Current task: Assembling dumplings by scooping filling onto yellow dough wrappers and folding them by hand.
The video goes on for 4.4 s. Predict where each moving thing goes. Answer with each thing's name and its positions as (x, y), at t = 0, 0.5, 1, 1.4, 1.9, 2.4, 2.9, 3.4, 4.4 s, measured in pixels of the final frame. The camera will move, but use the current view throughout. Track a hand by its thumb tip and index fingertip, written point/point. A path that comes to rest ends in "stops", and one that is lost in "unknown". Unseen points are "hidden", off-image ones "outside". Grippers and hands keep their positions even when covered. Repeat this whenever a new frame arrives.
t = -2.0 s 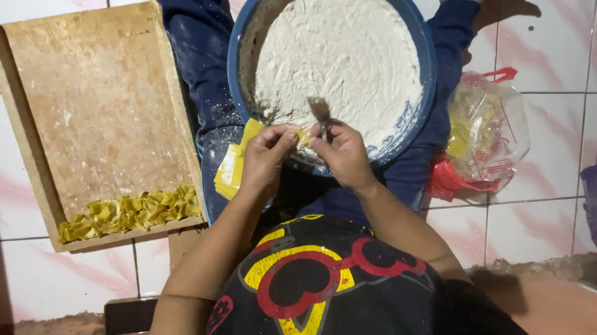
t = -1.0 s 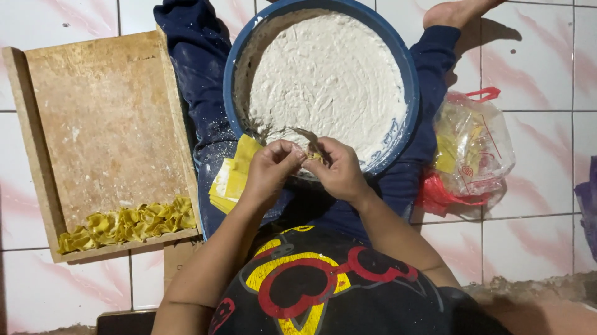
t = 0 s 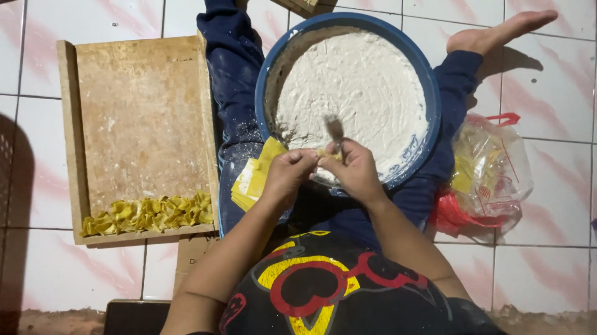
metal fork: (338, 140) (349, 141) (341, 140) (335, 147) (329, 150) (339, 160) (353, 161) (351, 171) (342, 176)
small yellow dough scrap: (325, 154) (328, 154) (335, 157) (330, 159) (319, 156) (308, 161) stops
yellow dough wrapper: (271, 154) (271, 154) (271, 154) (271, 154) (271, 154) (270, 158) (267, 165) (262, 171) (252, 167)
left hand: (319, 155)/(318, 157) (317, 151)/(319, 148) (321, 155)/(320, 157) (321, 155)/(315, 156) (305, 161)/(309, 151) (260, 164)/(254, 162) (264, 164)/(251, 166) (249, 164)/(245, 158) (258, 185)/(259, 189)
right hand: (321, 163)/(327, 154) (327, 161)/(330, 154) (325, 158)/(326, 153) (322, 165)/(324, 156) (325, 167)/(332, 151) (352, 166)/(349, 162) (367, 156)/(364, 163) (363, 172)/(357, 175) (354, 176)/(348, 174)

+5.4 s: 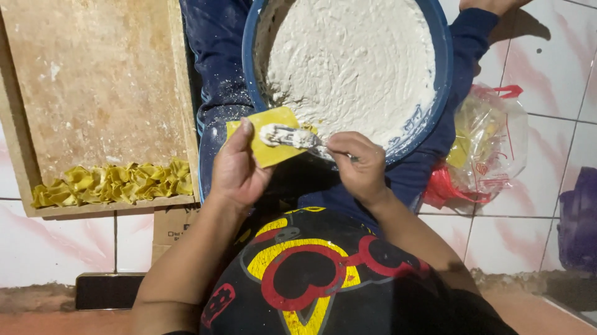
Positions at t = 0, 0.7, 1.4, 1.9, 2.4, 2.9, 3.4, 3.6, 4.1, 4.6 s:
metal fork: (312, 142) (330, 120) (310, 138) (305, 150) (311, 150) (326, 119) (313, 136) (301, 136) (321, 114) (334, 111)
yellow dough wrapper: (273, 136) (269, 136) (273, 128) (287, 135) (286, 139) (297, 144) (299, 138) (298, 141) (89, 146) (72, 165)
left hand: (243, 126)/(256, 120) (237, 117)/(260, 123) (233, 102)/(272, 106) (275, 118)/(301, 120) (286, 153)/(290, 134) (289, 152)/(289, 138) (289, 152)/(298, 129) (289, 157)/(296, 141) (91, 143)/(84, 148) (73, 170)/(71, 175)
right hand: (327, 147)/(326, 146) (344, 124)/(340, 126) (302, 144)/(300, 125) (300, 142)/(288, 137) (301, 143)/(293, 142) (316, 136)/(313, 136) (299, 143)/(303, 135) (289, 142)/(295, 135) (312, 132)/(307, 131) (329, 128)/(321, 119)

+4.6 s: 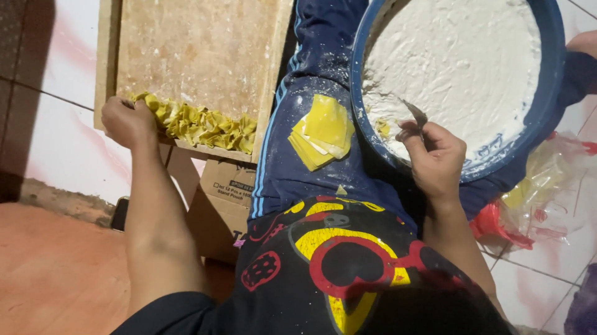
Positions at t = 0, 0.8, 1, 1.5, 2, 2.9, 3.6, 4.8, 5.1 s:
metal fork: (421, 121) (419, 142) (410, 145) (400, 151) (399, 137) (384, 135) (381, 137) (396, 141) (381, 151)
yellow dough wrapper: (328, 120) (343, 118) (340, 122) (332, 109) (349, 117) (323, 117) (350, 118) (367, 141) (369, 156)
left hand: (138, 106)/(136, 110) (336, 147)/(333, 142) (328, 137)/(325, 132) (294, 84)/(300, 102) (331, 100)/(326, 104) (309, 102)/(306, 97) (315, 106)/(331, 104) (351, 127)/(363, 123) (361, 159)/(360, 137)
right hand: (408, 137)/(403, 126) (432, 149)/(426, 151) (422, 152)/(415, 155) (412, 157)/(406, 156) (409, 149)/(404, 145) (392, 143)/(385, 141) (389, 144)/(388, 136) (381, 141)/(384, 139) (377, 148)/(376, 148)

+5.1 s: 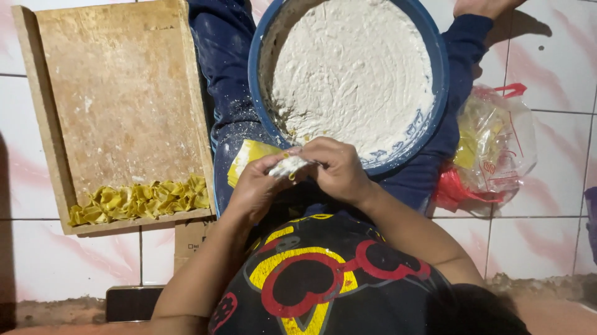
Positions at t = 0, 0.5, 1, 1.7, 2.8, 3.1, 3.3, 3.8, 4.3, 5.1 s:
metal fork: (305, 163) (322, 129) (318, 131) (323, 144) (342, 130) (352, 143) (354, 143) (351, 152) (335, 160) (314, 157)
yellow dough wrapper: (291, 171) (297, 153) (304, 147) (216, 158) (72, 199) hidden hidden hidden hidden hidden
yellow dough wrapper: (256, 156) (256, 156) (256, 156) (256, 156) (256, 156) (260, 154) (265, 155) (255, 157) (269, 142) (289, 141)
left hand: (298, 175)/(292, 155) (288, 151)/(292, 141) (300, 156)/(299, 140) (221, 162)/(212, 153) (133, 163)/(125, 159) (282, 179)/(272, 174) (283, 176)/(272, 178) (223, 160)/(230, 152) (256, 145)/(254, 137) (254, 131)/(278, 130)
right hand: (301, 161)/(299, 161) (315, 148)/(311, 150) (300, 161)/(309, 146) (318, 149)/(312, 146) (351, 143)/(347, 136) (364, 149)/(360, 144) (365, 147)/(362, 146) (363, 154)/(361, 160) (349, 163)/(342, 160) (327, 161)/(320, 157)

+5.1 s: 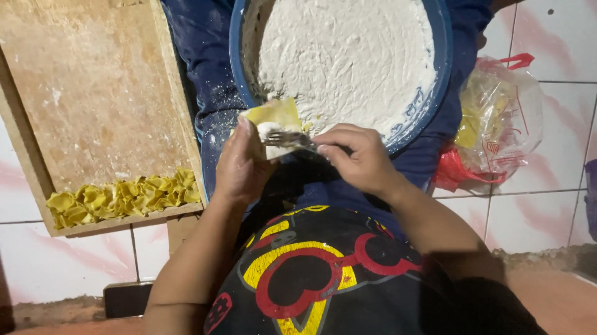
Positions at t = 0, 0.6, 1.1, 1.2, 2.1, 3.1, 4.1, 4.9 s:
metal fork: (306, 141) (334, 125) (301, 146) (311, 150) (311, 156) (308, 125) (324, 119) (322, 122)
yellow dough wrapper: (274, 127) (258, 125) (291, 132) (290, 137) (295, 147) (293, 141) (168, 148) (165, 162)
left hand: (240, 115)/(267, 114) (224, 126)/(241, 132) (272, 124)/(291, 132) (277, 123)/(299, 132) (294, 151)/(297, 139) (295, 147)/(296, 133) (173, 150)/(165, 150) (248, 166)/(247, 162)
right hand: (319, 146)/(312, 141) (349, 130)/(339, 131) (310, 140)/(303, 140) (300, 151)/(297, 139) (305, 153)/(299, 150) (298, 145)/(300, 135) (320, 136)/(316, 142) (337, 129)/(334, 131)

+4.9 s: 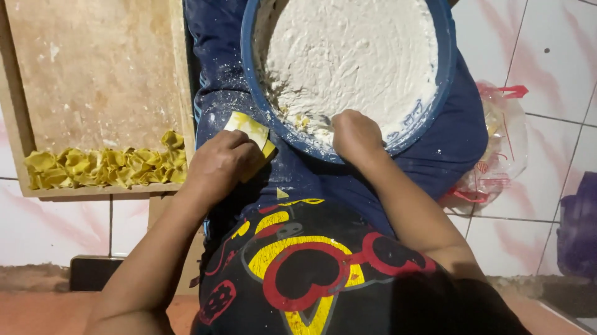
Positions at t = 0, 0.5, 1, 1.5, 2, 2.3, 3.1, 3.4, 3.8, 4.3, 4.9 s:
metal fork: (327, 122) (320, 125) (312, 135) (288, 135) (296, 134) (326, 113) (310, 126) (288, 138) (301, 144) (307, 150) (320, 141)
yellow dough wrapper: (247, 130) (244, 132) (237, 131) (264, 128) (265, 140) (240, 119) (243, 113) (264, 119) (268, 128) (277, 157) (296, 139)
left hand: (255, 155)/(254, 151) (256, 157)/(251, 156) (219, 121)/(224, 133) (233, 123)/(247, 113) (239, 121)/(242, 140) (205, 114)/(224, 110) (210, 112)/(229, 106) (226, 115)/(246, 111) (223, 108)/(258, 113) (268, 117)/(292, 133) (296, 148)/(299, 128)
right hand: (342, 130)/(338, 132) (331, 129)/(325, 131) (322, 138)/(314, 134) (299, 139)/(293, 132) (312, 131)/(304, 131) (339, 119)/(332, 116) (320, 136)/(314, 129) (298, 143)/(292, 137) (294, 147)/(295, 126) (296, 153)/(282, 129) (309, 144)/(304, 137)

